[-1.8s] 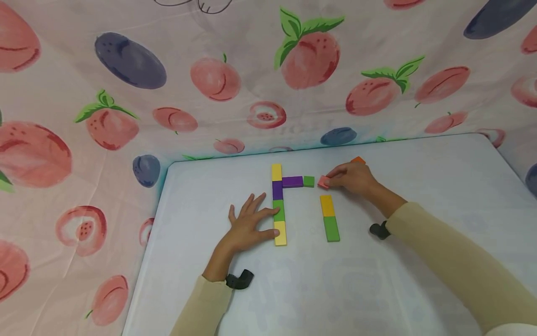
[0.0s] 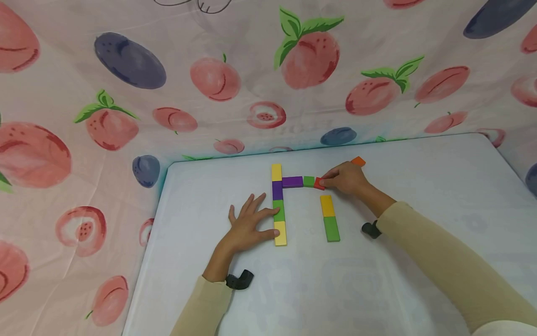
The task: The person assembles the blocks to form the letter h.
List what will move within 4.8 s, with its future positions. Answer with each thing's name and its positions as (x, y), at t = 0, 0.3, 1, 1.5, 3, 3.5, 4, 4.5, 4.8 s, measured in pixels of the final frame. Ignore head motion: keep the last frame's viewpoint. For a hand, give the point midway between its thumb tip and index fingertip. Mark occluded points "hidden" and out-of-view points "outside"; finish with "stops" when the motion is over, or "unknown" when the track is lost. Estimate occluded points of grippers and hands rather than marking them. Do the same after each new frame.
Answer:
right hand: (323, 181) (323, 180) (324, 180) (324, 181) (324, 180) (333, 170) (355, 157) (361, 161) (360, 163)

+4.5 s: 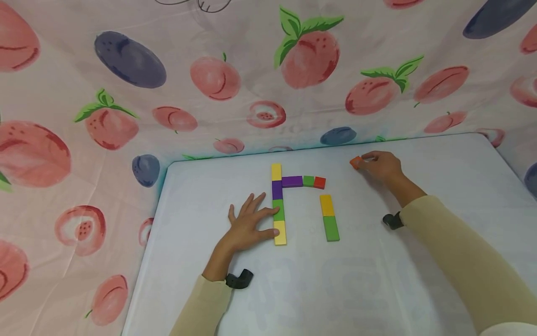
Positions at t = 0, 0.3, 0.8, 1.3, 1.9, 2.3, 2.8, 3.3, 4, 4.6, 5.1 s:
small orange square block: (357, 162) (357, 162) (356, 162) (351, 169) (336, 180) (330, 185) (325, 188) (325, 190) stops
right hand: (360, 160) (360, 162) (358, 163) (353, 166) (339, 177) (333, 182) (328, 186) (328, 189) (327, 190) (328, 191) (326, 181)

